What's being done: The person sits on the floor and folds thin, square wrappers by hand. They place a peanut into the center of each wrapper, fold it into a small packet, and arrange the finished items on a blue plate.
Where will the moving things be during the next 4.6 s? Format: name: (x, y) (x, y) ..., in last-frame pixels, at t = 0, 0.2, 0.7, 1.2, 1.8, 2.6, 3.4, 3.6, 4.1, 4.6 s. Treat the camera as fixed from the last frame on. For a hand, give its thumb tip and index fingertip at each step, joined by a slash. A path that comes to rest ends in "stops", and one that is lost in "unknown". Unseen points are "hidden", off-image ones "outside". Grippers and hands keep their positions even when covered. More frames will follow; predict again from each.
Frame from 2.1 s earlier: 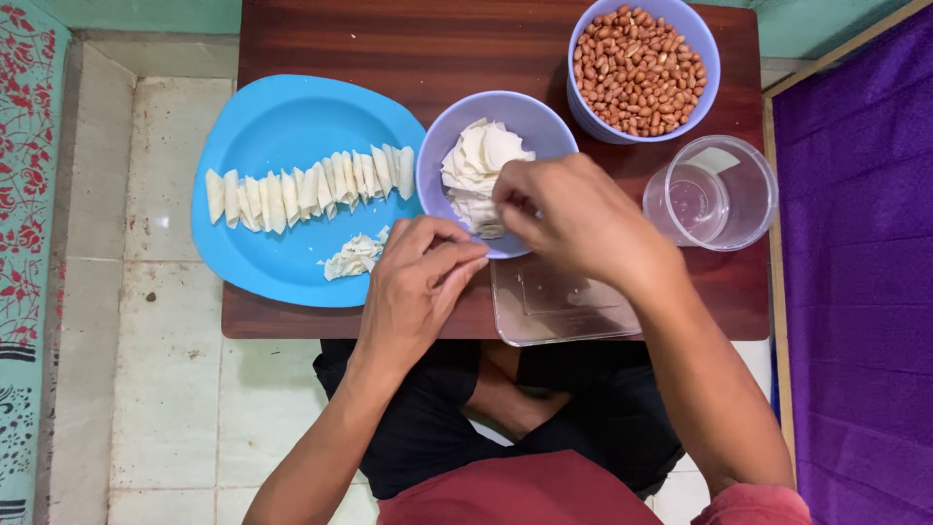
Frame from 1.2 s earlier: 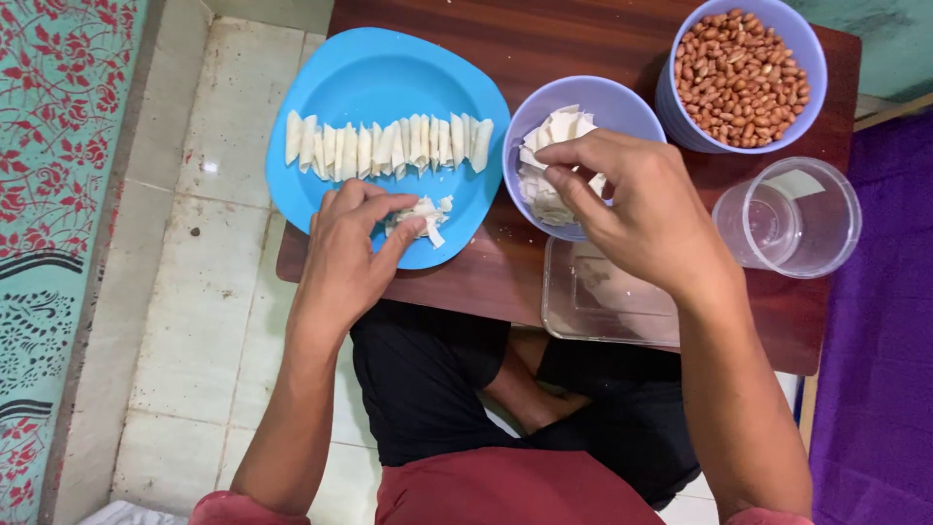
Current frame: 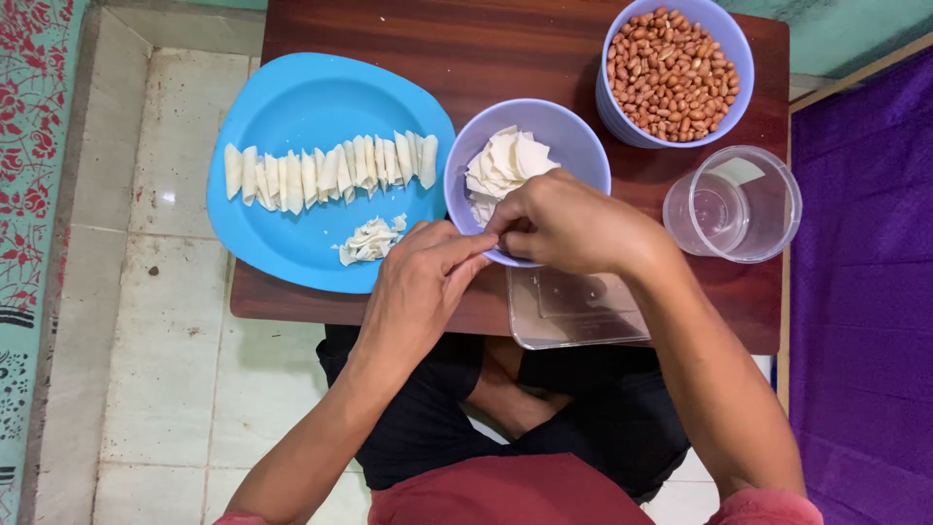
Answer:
purple bowl of wrappers: (526, 179) (521, 172) (521, 172) (521, 172) (532, 192) (539, 195) (548, 201) (554, 203) (548, 192) (555, 186)
torn wrapper scrap: hidden (496, 239) (379, 232) (332, 246) hidden hidden hidden hidden hidden hidden
left hand: (487, 258)/(500, 241) (496, 259)/(501, 230) (384, 233)/(381, 230) (321, 247)/(326, 232) (502, 279)/(515, 269) (504, 275)/(515, 269) (507, 278)/(518, 274) (508, 276)/(519, 274) (511, 264)/(522, 260) (517, 254)/(527, 253)
right hand: (506, 242)/(493, 247) (510, 239)/(494, 240) (403, 222)/(363, 190) (420, 207)/(386, 181) (558, 246)/(543, 249) (531, 254)/(532, 260) (538, 269)/(539, 275) (540, 272)/(533, 274) (551, 273)/(541, 280) (629, 191)/(607, 179)

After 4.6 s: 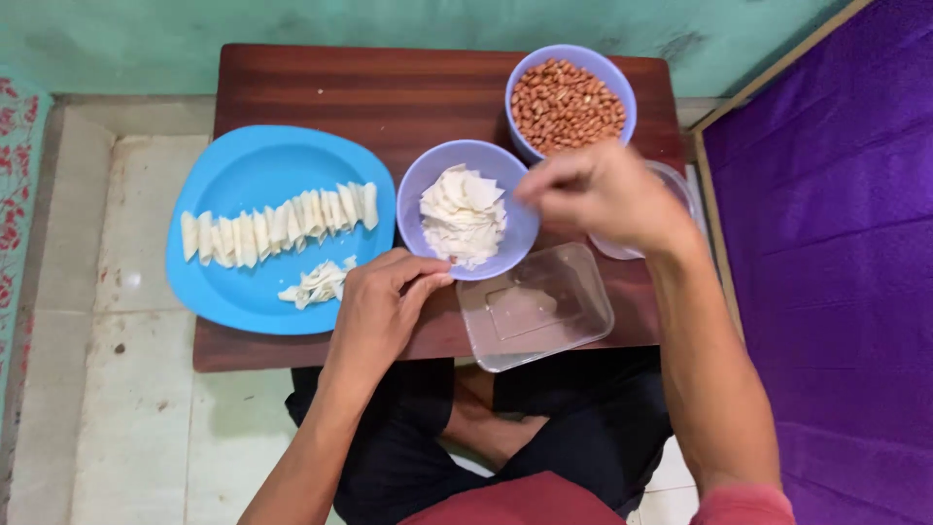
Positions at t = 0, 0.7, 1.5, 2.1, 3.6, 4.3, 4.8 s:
thin white square wrapper: hidden hidden hidden hidden (452, 181) (519, 277) (535, 294)
left hand: (448, 273)/(458, 271) (449, 295)/(457, 288) (448, 296)/(452, 289) (450, 295)/(455, 290) (449, 274)/(454, 270) (489, 285)/(488, 286) (524, 282)/(529, 298)
right hand: (536, 208)/(516, 200) (469, 268)/(455, 275) (450, 256)/(441, 264) (448, 271)/(424, 259) (461, 207)/(448, 204) (535, 279)/(539, 257) (550, 289)/(559, 267)

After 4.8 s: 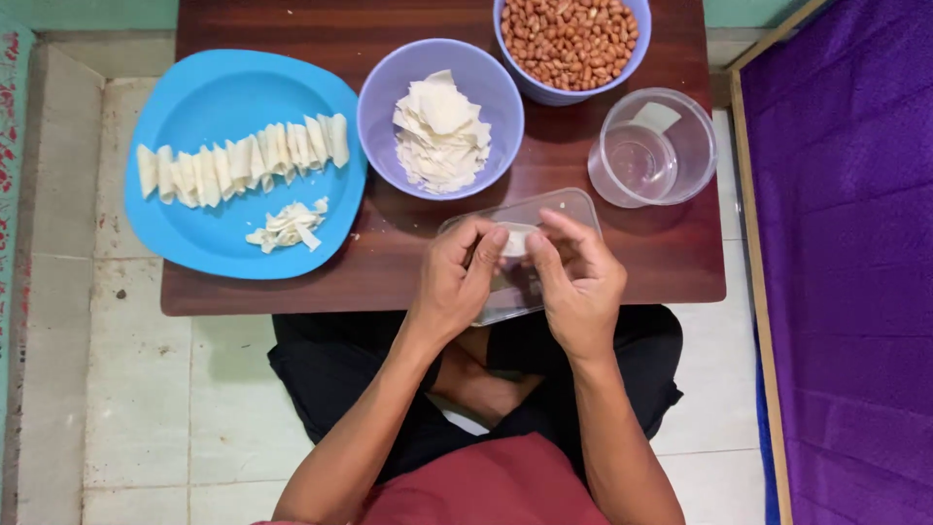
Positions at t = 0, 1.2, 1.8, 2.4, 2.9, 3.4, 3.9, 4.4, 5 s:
purple bowl of wrappers: (440, 120) (440, 120) (440, 120) (440, 120) (440, 120) (440, 120) (440, 120) (436, 107) (419, 90)
left hand: (501, 225)/(508, 245) (521, 214)/(502, 258) (508, 210)/(501, 262) (516, 216)/(516, 240) (508, 219)/(498, 241) (523, 251)/(520, 211) (513, 252)/(527, 217) (461, 202)/(460, 179) (478, 233)/(473, 198)
right hand: (533, 236)/(545, 211) (525, 230)/(515, 268) (545, 225)/(530, 258) (540, 235)/(526, 249) (548, 238)/(534, 251) (537, 249)/(546, 220) (549, 245)/(554, 220) (547, 242)/(547, 223) (527, 231)/(533, 209)

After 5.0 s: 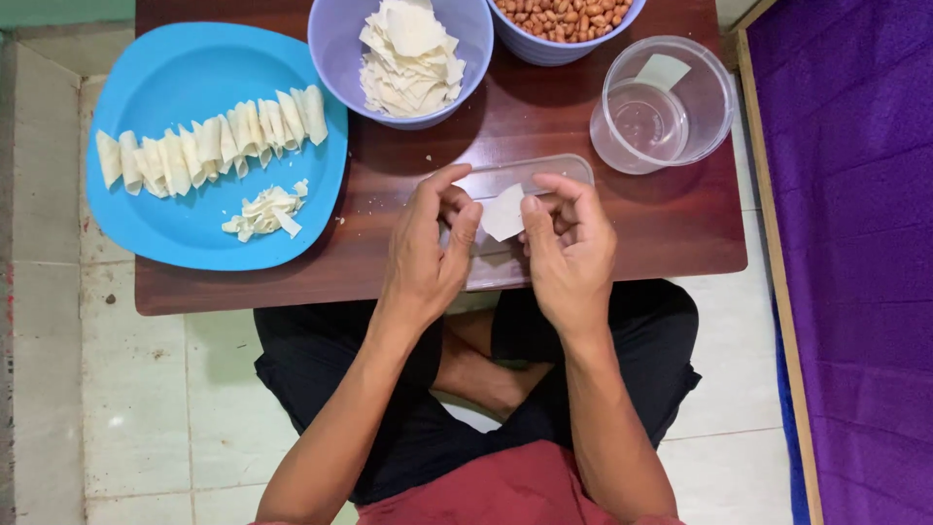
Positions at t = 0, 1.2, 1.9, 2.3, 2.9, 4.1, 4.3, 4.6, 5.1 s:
purple bowl of peanuts: (564, 13) outside (572, 25) (579, 50) stops
thin white square wrapper: (503, 213) (492, 212) (492, 212) (501, 205) (503, 199) (494, 214) (517, 220) (525, 249) (490, 230)
left hand: (475, 205)/(468, 167) (426, 120)/(415, 96) (431, 116)/(410, 86) (497, 225)/(496, 219) (509, 118)/(516, 104) (468, 220)/(481, 201) (498, 231)/(496, 184) (509, 243)/(510, 259) (469, 243)/(489, 214)
right hand: (530, 201)/(535, 177) (565, 79)/(562, 72) (579, 106)/(577, 91) (510, 219)/(514, 216) (579, 58)/(579, 53) (553, 228)/(551, 224) (564, 229)/(558, 227) (568, 232)/(558, 230) (550, 235)/(548, 231)

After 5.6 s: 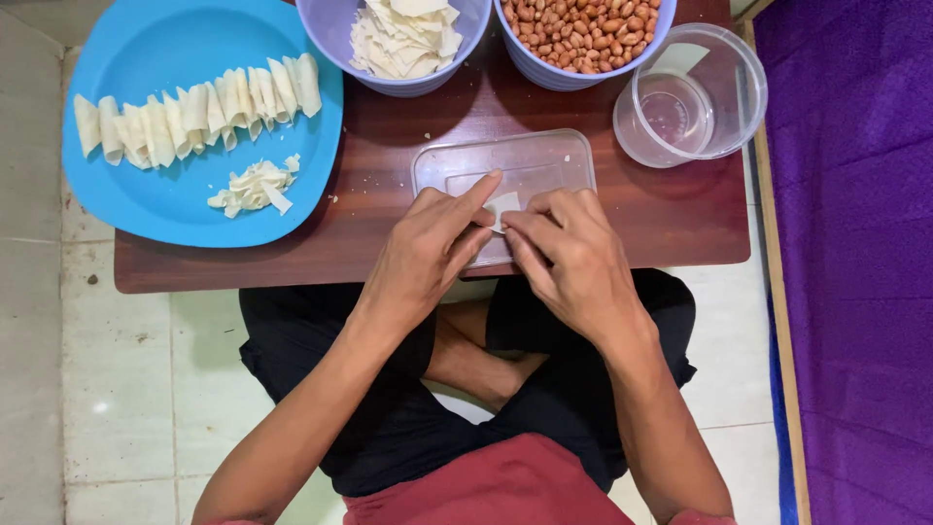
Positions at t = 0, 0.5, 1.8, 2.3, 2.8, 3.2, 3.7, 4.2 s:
thin white square wrapper: (501, 210) (496, 207) (499, 196) stops
single peanut: (518, 212) (494, 219) hidden hidden hidden hidden hidden hidden
left hand: (488, 232)/(498, 175) (484, 230)/(494, 199) (494, 220)/(491, 219) (497, 221)/(492, 216) (497, 216)/(495, 213) (496, 212)/(493, 214) (494, 206)/(490, 210) (495, 202)/(489, 206)
right hand: (512, 230)/(506, 220) (514, 218)/(502, 204) (507, 221)/(501, 217) (509, 210)/(507, 213) (509, 215)/(499, 217) (506, 215)/(505, 211) (504, 207)/(504, 206) (507, 201)/(509, 202)

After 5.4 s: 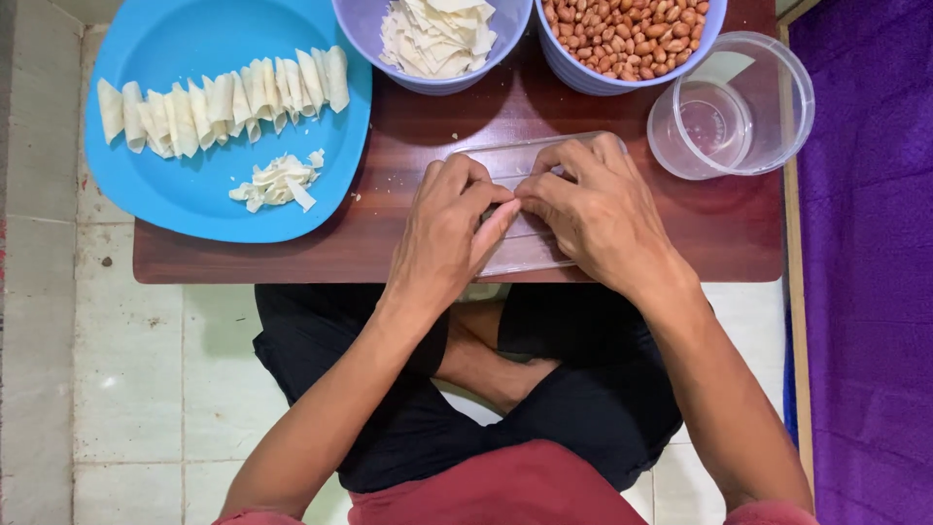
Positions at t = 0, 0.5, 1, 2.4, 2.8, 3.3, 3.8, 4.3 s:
thin white square wrapper: (516, 198) (519, 194) (512, 176) (610, 173) (619, 174) (612, 169) (605, 164) (603, 161)
left hand: (516, 202)/(508, 201) (517, 195)/(525, 170) (518, 182)/(511, 173) (619, 180)/(608, 172) (619, 185)/(613, 189) (604, 179)/(611, 177) (603, 172)/(613, 171) (602, 170)/(610, 170)
right hand: (524, 195)/(528, 195) (525, 188)/(520, 210) (528, 178)/(525, 166) (673, 220)/(677, 215) (701, 192)/(690, 212) (729, 253)/(638, 188) (638, 235)/(615, 166) (627, 216)/(614, 161)

